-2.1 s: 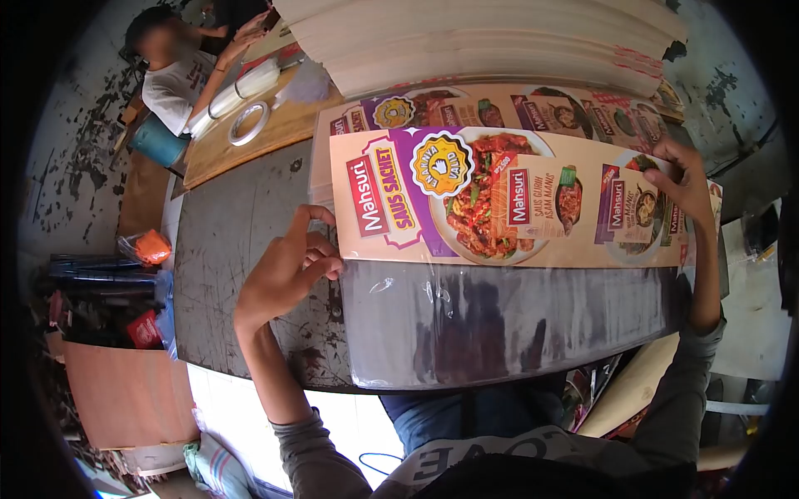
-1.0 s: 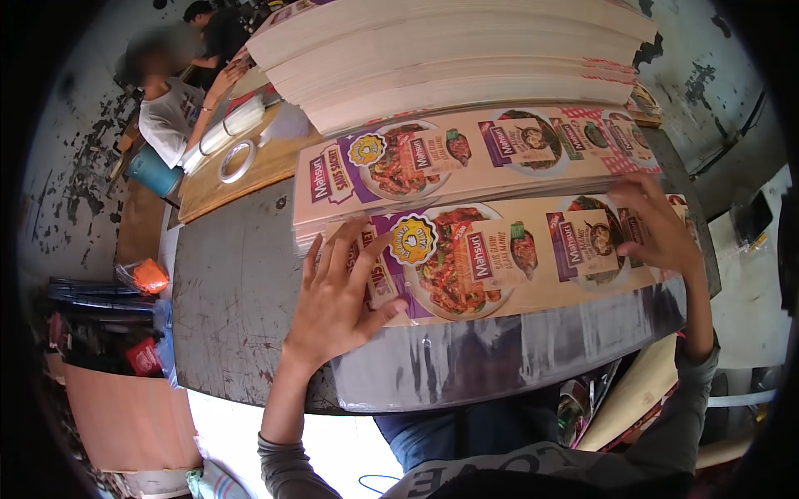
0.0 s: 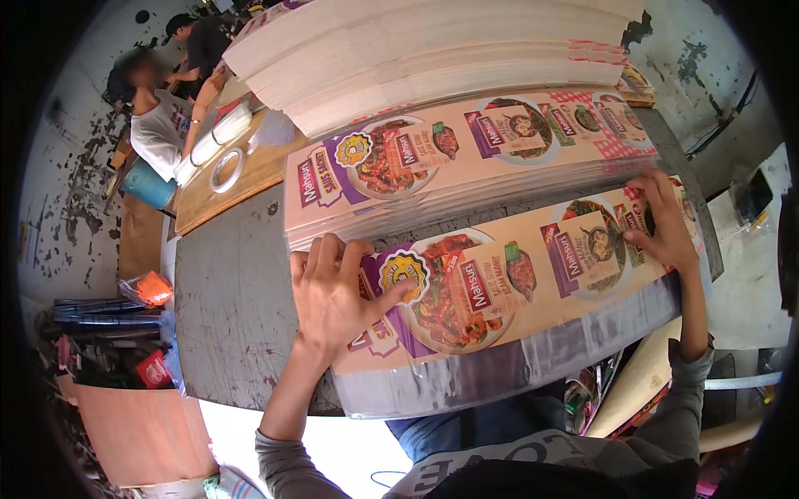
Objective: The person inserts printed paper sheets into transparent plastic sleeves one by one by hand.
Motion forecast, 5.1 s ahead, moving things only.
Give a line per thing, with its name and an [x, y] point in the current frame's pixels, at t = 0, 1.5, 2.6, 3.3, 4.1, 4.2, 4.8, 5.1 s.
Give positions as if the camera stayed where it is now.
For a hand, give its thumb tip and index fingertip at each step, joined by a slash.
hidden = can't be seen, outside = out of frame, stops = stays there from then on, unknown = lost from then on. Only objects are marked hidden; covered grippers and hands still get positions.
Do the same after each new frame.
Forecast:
printed Mahsuri paper sheet: [509, 277] [514, 302] [505, 271] [507, 284] [496, 292] [495, 291] [496, 296] [495, 300]
transparent plastic sleeve: [514, 322] [515, 318] [509, 300] [509, 302] [497, 305] stops
left hand: [403, 286]/[365, 254] [388, 307]/[360, 280] [381, 295]/[358, 243] [367, 286]/[356, 253] [341, 272]/[322, 264] [342, 271]/[325, 267] [331, 268]/[323, 269] [328, 266]/[322, 268]
right hand: [627, 236]/[633, 183] [638, 219]/[655, 199] [635, 229]/[646, 179] [634, 229]/[649, 192] [638, 218]/[642, 189] [641, 210]/[647, 186] [640, 206]/[648, 193] [641, 204]/[648, 195]

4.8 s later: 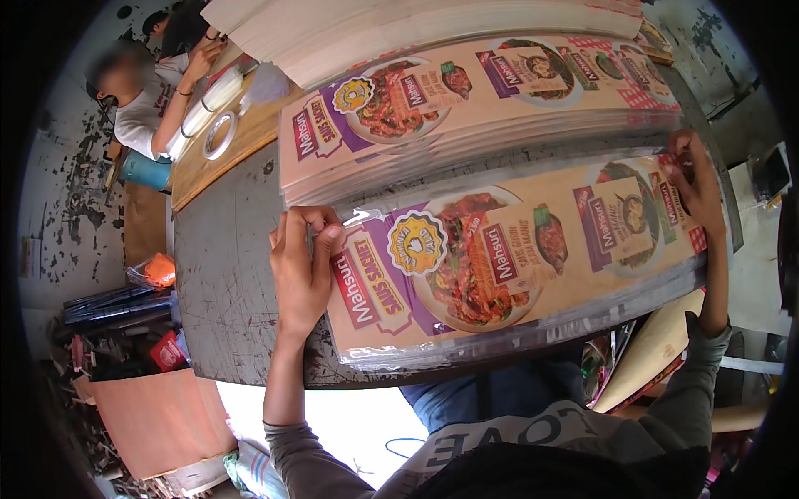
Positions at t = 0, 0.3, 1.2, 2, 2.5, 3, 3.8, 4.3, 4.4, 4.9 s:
left hand: [332, 225]/[323, 228] [329, 223]/[322, 227] [310, 498]/[340, 443] outside outside outside outside outside outside [314, 341]/[303, 314]

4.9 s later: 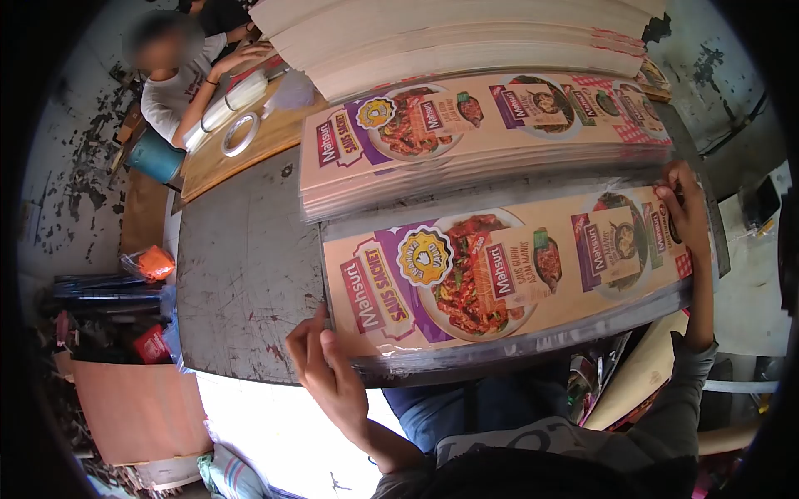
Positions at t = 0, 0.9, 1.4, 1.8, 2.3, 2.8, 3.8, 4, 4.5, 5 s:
printed Mahsuri paper sheet: [522, 267] [521, 257] [523, 260] [522, 267] [522, 262] [520, 271] [522, 272] [523, 267] [562, 279] [504, 119]
transparent plastic sleeve: [522, 267] [521, 257] [523, 260] [522, 264] [522, 259] [520, 268] [522, 269] [523, 264] [563, 275] [504, 116]
left hand: [321, 333]/[310, 309] [315, 323]/[320, 296] [319, 327]/[321, 299] [311, 339]/[305, 304] [332, 377]/[286, 297] [362, 357]/[277, 307] [282, 374]/[309, 312] [299, 368]/[318, 303] [340, 358]/[338, 312] [243, 230]/[243, 196]
right hand: [660, 187]/[668, 183] [656, 189]/[667, 189] [656, 189]/[669, 190] [654, 193]/[669, 190] [653, 193]/[664, 188] [651, 196]/[662, 189] [594, 362]/[540, 304] [677, 312]/[629, 261] [728, 302]/[714, 260] [727, 155]/[712, 139]

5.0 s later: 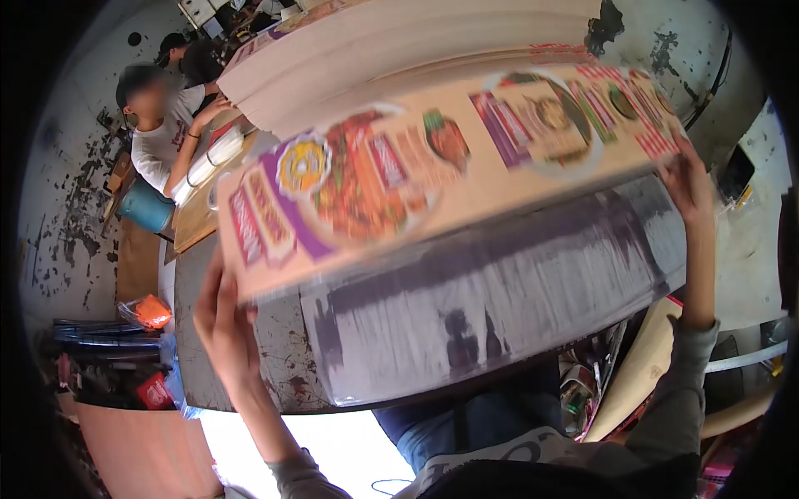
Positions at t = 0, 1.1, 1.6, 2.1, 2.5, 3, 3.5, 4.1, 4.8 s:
printed Mahsuri paper sheet: [443, 156] [416, 149] stops
transparent plastic sleeve: [443, 153] [413, 146] stops
printed Mahsuri paper sheet: hidden outside outside outside outside [388, 2] [390, 1] [404, 101] [401, 167]
transparent plastic sleeve: [499, 299] [499, 299] [499, 299] [499, 299] [499, 299] [499, 299] [487, 306] [485, 308] [480, 300]
left hand: [228, 277]/[227, 248] [304, 248]/[289, 224] [374, 316]/[369, 276] [378, 297]/[371, 271] [380, 298]/[378, 272] [386, 305]/[385, 268] [376, 319]/[384, 311] [375, 311]/[382, 305] [374, 300]/[367, 300]
right hand: [680, 137]/[664, 126] [494, 11]/outside outside [505, 2]/outside [503, 1]/outside [490, 16]/outside [544, 29]/outside [536, 176]/[526, 134] [502, 135]/[507, 100]

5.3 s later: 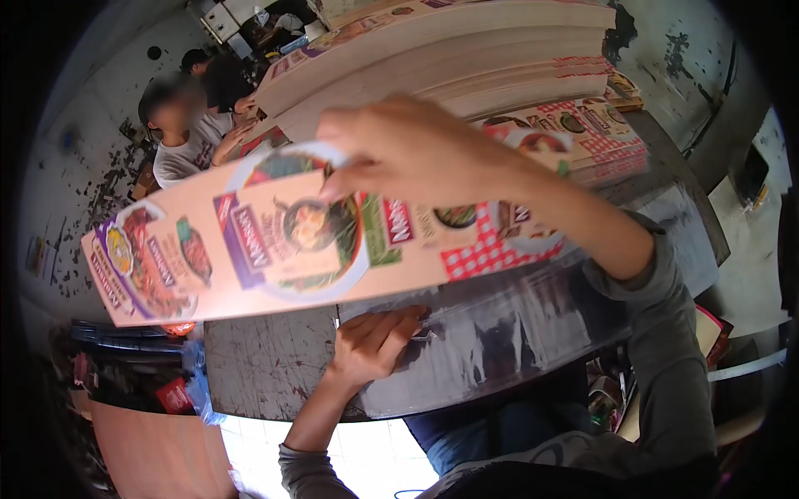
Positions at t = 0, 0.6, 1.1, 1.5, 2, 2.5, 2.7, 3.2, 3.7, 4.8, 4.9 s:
printed Mahsuri paper sheet: [262, 240] [480, 228] [507, 224] [507, 225] [505, 228] [502, 230] [505, 225] [504, 226] [502, 228] [501, 271] [502, 272]
left hand: [412, 327]/[411, 322] [393, 315]/[383, 321] [348, 310]/[342, 306] [337, 304]/[329, 288] [350, 316]/[324, 272] [342, 316]/[322, 283] [339, 311]/[320, 284] [338, 310]/[324, 289] [337, 311]/[327, 291] [414, 326]/[385, 258] [414, 325]/[386, 261]
right hand: [331, 192]/[355, 159] [571, 186]/[575, 172] [603, 187]/[603, 168] [599, 185]/[602, 171] [592, 188]/[607, 167] [554, 201]/[562, 175] [558, 199]/[565, 171] [559, 198]/[564, 172] [567, 197]/[575, 171] [604, 291]/[568, 194] [602, 290]/[580, 194]

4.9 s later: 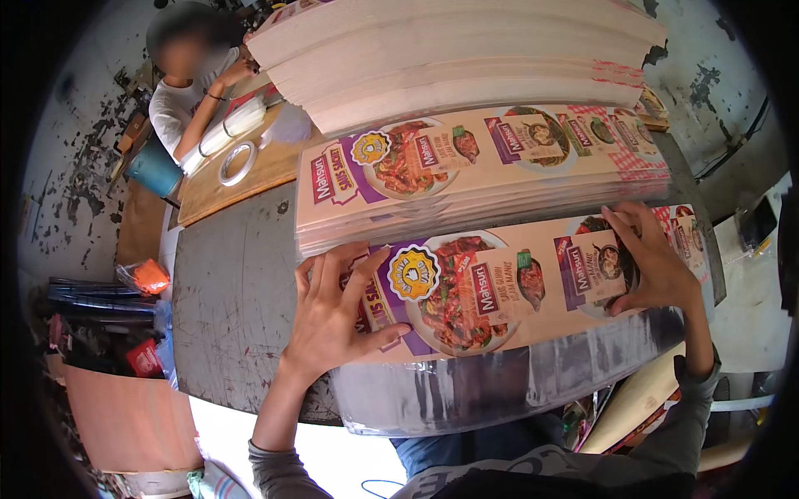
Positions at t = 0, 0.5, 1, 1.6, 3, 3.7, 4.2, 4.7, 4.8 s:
printed Mahsuri paper sheet: [512, 287] [519, 324] [513, 302] [510, 319] [509, 329] [509, 328] [516, 332] stops
transparent plastic sleeve: [517, 352] [522, 348] [517, 332] stops
left hand: [404, 332]/[380, 256] [396, 327]/[372, 279] [391, 326]/[368, 260] [391, 310]/[363, 273] outside/[448, 448] outside/[400, 436] [379, 341]/[353, 300] [375, 322]/[354, 303] [376, 322]/[351, 304]
right hand: [609, 318]/[606, 213] [613, 301]/[616, 241] [628, 301]/[639, 221] [624, 274]/[641, 229] [631, 255]/[653, 244] [631, 253]/[652, 245] [660, 249]/[678, 236] [658, 244]/[679, 241] [659, 245]/[680, 242]

